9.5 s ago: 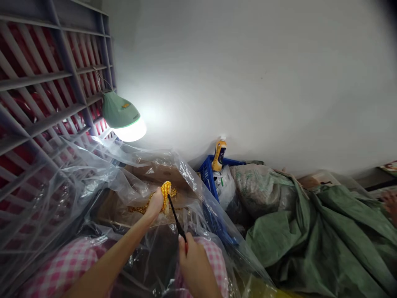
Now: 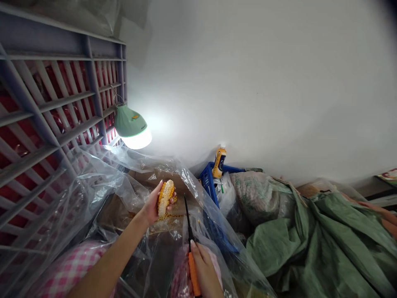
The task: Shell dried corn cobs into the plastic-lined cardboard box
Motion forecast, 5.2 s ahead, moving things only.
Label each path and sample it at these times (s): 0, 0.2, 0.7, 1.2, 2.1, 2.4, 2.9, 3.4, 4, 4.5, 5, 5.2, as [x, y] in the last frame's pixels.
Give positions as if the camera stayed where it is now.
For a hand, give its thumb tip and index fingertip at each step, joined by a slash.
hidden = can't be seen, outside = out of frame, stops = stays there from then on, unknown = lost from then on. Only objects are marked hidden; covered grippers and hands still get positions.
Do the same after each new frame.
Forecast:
orange-handled screwdriver: [191, 247] [187, 246] [178, 244] [179, 244] [180, 253] [178, 251] [176, 246] [175, 242] [172, 240] [172, 238] stops
left hand: [165, 182]/[174, 189] [166, 182]/[175, 188] [166, 185]/[175, 190] [166, 184]/[173, 196] [165, 187]/[168, 198] [163, 187]/[167, 197] [163, 189]/[168, 198] [163, 188]/[168, 198] [161, 188]/[166, 194] stops
right hand: [190, 241]/[185, 253] [186, 245]/[180, 257] [177, 251]/[173, 263] [179, 247]/[174, 265] [179, 242]/[172, 260] [178, 239]/[173, 258] [179, 236]/[169, 253] [175, 236]/[170, 252] [171, 232]/[167, 249] [168, 235]/[166, 248] [168, 233]/[166, 248] [175, 228]/[169, 245]

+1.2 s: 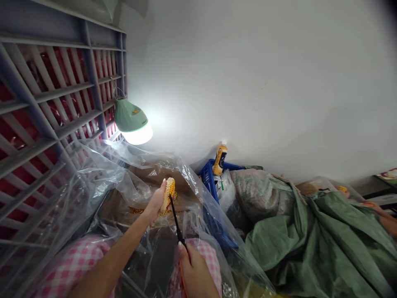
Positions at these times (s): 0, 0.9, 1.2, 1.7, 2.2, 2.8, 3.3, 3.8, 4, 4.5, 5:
orange-handled screwdriver: [181, 239] [181, 248] [179, 246] [177, 241] [176, 237] [173, 235] [173, 234] [173, 232] [175, 231] [175, 231] [176, 227]
left hand: [167, 180]/[174, 192] [165, 183]/[169, 194] stops
right hand: [180, 242]/[175, 260] [180, 237]/[173, 255] [179, 235]/[174, 253] [180, 231]/[170, 248] [175, 232]/[171, 247] [172, 228]/[168, 244] [169, 230]/[167, 243] [169, 228]/[167, 243] [176, 224]/[170, 240] [174, 225]/[170, 240] [172, 222]/[170, 238]

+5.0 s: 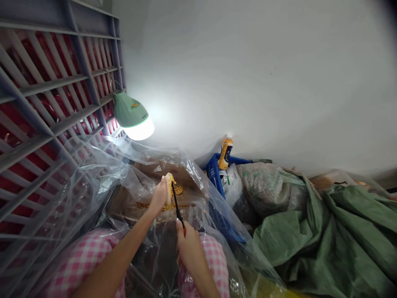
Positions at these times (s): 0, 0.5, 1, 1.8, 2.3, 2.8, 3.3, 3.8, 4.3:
yellow dried corn cob: [169, 187] [170, 186] [171, 187] [176, 192] [174, 192] [167, 187] [171, 191] [173, 193] [174, 194]
orange-handled screwdriver: [181, 222] [181, 224] [180, 227] [197, 195] [194, 184] [189, 187] stops
left hand: [165, 177]/[171, 187] [166, 175]/[172, 186] [169, 175]/[174, 186] [177, 177]/[181, 188] [175, 177]/[181, 190] [166, 173]/[174, 181] [176, 180]/[176, 185] [176, 180]/[180, 192] [175, 180]/[182, 191]
right hand: [176, 217]/[174, 233] [185, 217]/[175, 234] [185, 219]/[173, 236] [184, 197]/[190, 200] [184, 191]/[186, 190] [183, 192]/[184, 196] [186, 187]/[184, 190] stops

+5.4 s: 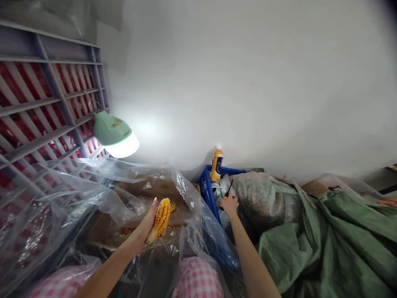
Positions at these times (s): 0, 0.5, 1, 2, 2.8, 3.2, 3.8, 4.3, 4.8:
yellow dried corn cob: [161, 219] [152, 234] [159, 209] [159, 205] [158, 208] [154, 204] [140, 212] stops
left hand: [160, 199]/[167, 219] [159, 208]/[165, 227] [161, 214]/[163, 203] unknown
right hand: [224, 193]/[228, 190] [154, 212]/[150, 212] [168, 200]/[156, 201] [155, 205]/[151, 210] [160, 206]/[153, 212] [152, 208]/[151, 199] [139, 217]/[139, 213] [143, 215]/[137, 222] [146, 215]/[139, 226]

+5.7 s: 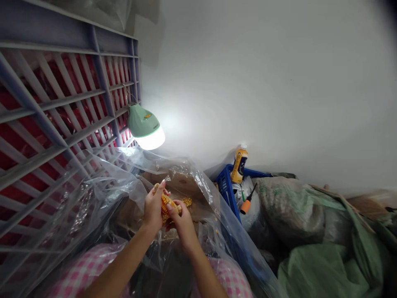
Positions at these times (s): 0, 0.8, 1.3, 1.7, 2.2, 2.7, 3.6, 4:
yellow dried corn cob: [167, 202] [163, 203] [167, 203] [172, 202] [173, 206] [174, 208] [166, 200] [163, 199]
left hand: [166, 183]/[165, 192] [160, 180]/[158, 188] [167, 183]/[166, 193] [171, 184]/[174, 196] [173, 186]/[177, 196] [175, 187]/[181, 194] [156, 178]/[164, 186] [150, 178]/[160, 185]
right hand: [174, 201]/[169, 203] [170, 208]/[163, 202] [172, 204]/[163, 203] [171, 204]/[168, 199] [180, 201]/[168, 205] [175, 201]/[167, 209] [179, 203]/[168, 205] [171, 210]/[166, 205]

